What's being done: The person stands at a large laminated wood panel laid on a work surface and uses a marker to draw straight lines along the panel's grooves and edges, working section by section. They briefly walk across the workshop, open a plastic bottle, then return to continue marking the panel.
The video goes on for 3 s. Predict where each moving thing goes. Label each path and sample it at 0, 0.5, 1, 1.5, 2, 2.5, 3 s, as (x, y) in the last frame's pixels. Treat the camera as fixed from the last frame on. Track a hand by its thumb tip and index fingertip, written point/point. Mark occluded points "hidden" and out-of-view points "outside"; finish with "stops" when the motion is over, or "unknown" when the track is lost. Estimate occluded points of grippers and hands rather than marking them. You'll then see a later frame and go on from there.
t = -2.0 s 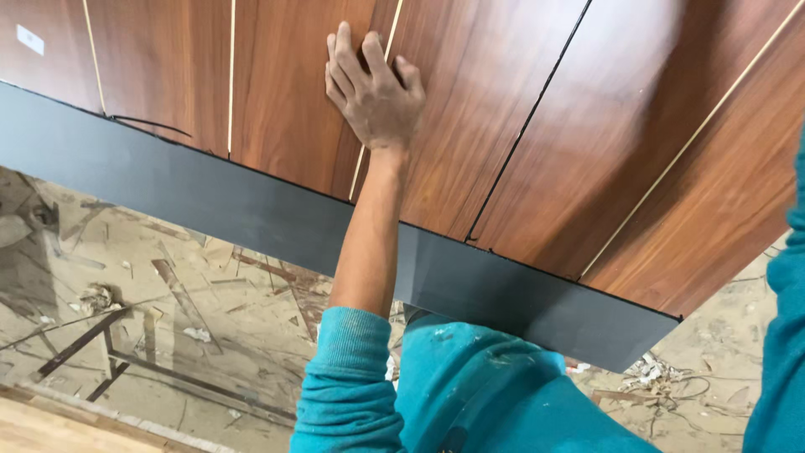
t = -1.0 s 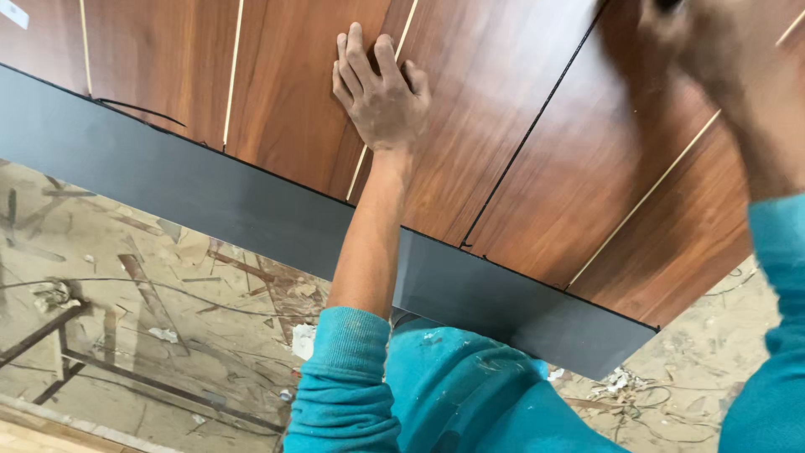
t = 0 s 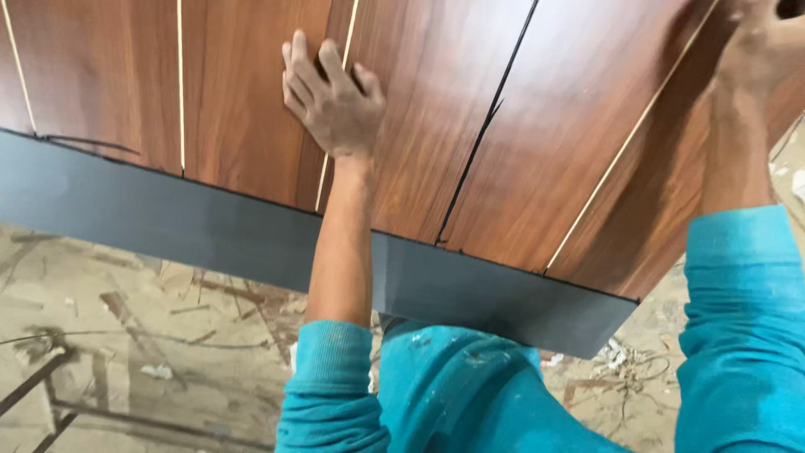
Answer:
blue marker pen: (789, 8) outside (630, 210) (565, 314) (646, 188) (709, 110) outside
right hand: outside outside (624, 219)/(640, 218) (561, 319)/(576, 309) (644, 196)/(665, 194) unknown

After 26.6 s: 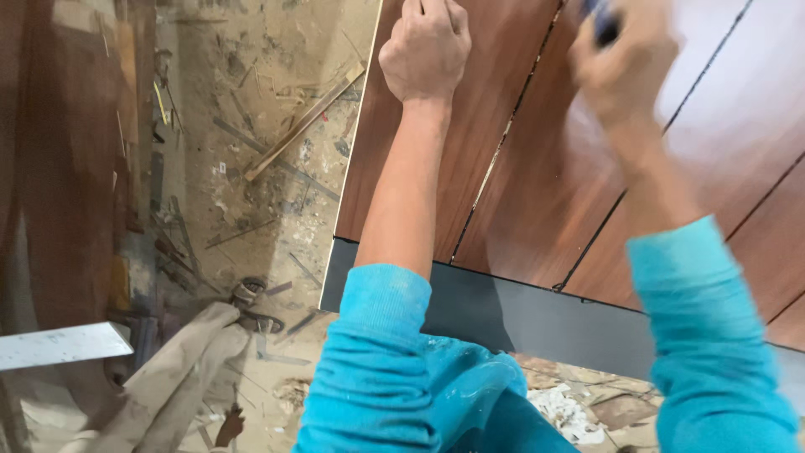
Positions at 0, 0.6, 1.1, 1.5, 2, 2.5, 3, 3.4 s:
blue marker pen: (601, 21) (557, 329) outside outside outside outside outside outside
left hand: outside/(432, 14) (513, 173)/(503, 183) outside outside outside outside outside outside
right hand: (579, 30)/(588, 35) (559, 337)/(549, 333) outside outside outside outside outside outside

